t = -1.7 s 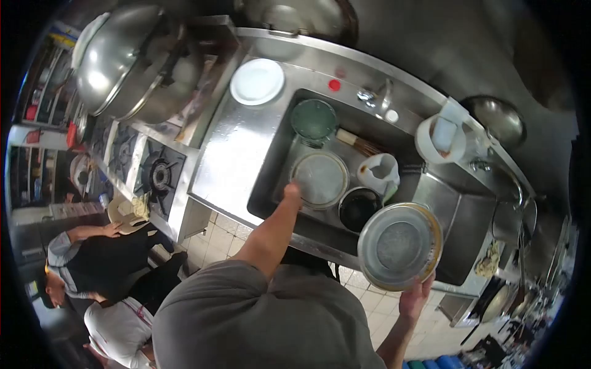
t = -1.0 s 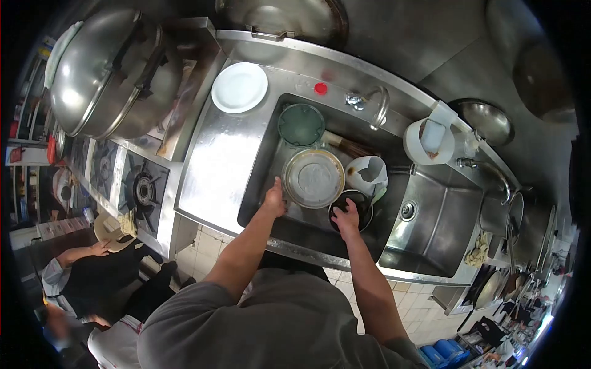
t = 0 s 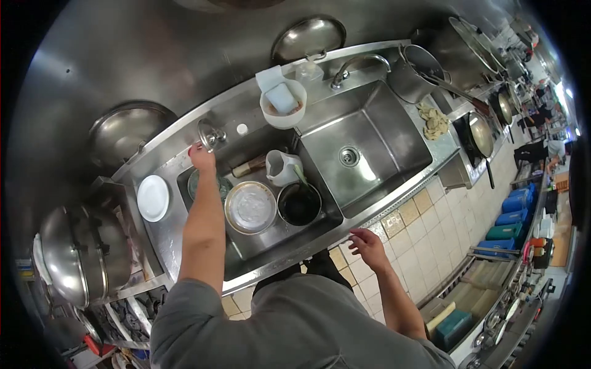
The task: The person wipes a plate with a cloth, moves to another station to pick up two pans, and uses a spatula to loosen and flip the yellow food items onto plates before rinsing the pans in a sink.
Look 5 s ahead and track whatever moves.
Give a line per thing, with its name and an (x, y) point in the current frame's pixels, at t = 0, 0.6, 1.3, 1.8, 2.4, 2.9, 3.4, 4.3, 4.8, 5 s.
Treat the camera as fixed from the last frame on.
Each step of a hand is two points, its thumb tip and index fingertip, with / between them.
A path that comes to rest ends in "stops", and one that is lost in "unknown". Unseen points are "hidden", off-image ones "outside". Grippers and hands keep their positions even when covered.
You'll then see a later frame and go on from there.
curved metal faucet: (206, 135) (201, 132) (209, 138) (205, 140) (198, 144) (209, 131) stops
left hand: (203, 142)/(205, 142) (204, 139)/(212, 145) (233, 163)/(230, 169) (216, 144)/(207, 148) (210, 147)/(204, 150) (231, 177)/(226, 183) (259, 222)/(258, 221) (380, 272)/(378, 270) (337, 300)/(331, 295) (337, 288)/(331, 287)
right hand: (354, 236)/(350, 233) (373, 242)/(371, 237) (396, 263)/(395, 260) (410, 219)/(412, 226) (396, 270)/(398, 269) (407, 234)/(405, 234) (377, 321)/(374, 323) outside outside outside

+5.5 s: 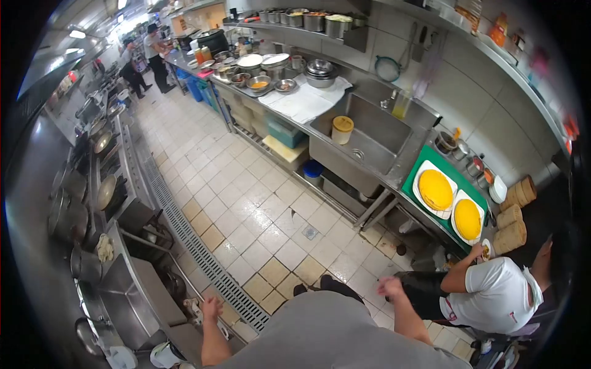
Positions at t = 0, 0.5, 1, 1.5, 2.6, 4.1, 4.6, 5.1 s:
white bowl with metal spatula: hidden hidden hidden (490, 253) (490, 253) (484, 277) (474, 299) (426, 280)
left hand: (216, 298)/(217, 300) (233, 329)/(234, 331) (275, 359)/(278, 360) (271, 347)/(273, 349) (266, 237)/(263, 235) (347, 226)/(341, 226) (350, 238)/(346, 239) (325, 271)/(319, 271)
right hand: (381, 281)/(379, 282) (379, 278)/(383, 281) (358, 228)/(357, 231) (363, 242)/(368, 249) (445, 271)/(444, 269) (488, 291)/(487, 290) (482, 300)/(482, 300) (464, 294)/(463, 293)

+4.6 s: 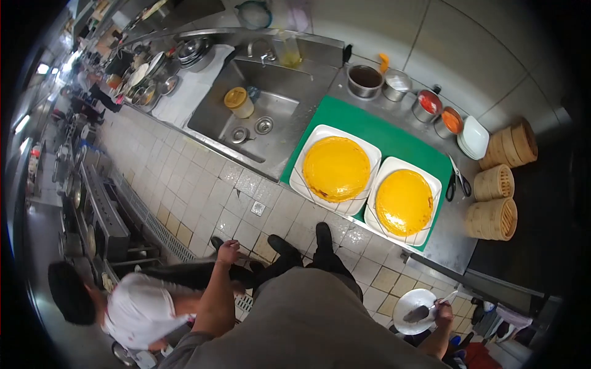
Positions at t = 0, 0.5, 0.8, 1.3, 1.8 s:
white bowl with metal spatula: (416, 312) (329, 291) (275, 271) (207, 236) (156, 336)
left hand: (238, 244)/(239, 242) (221, 278)/(220, 276) (215, 326)/(217, 324) (202, 350)/(204, 348) outside
right hand: (439, 303)/(438, 304) (419, 287)/(419, 286) (373, 269)/(373, 268) (188, 231)/(192, 226) (138, 334)/(138, 333)

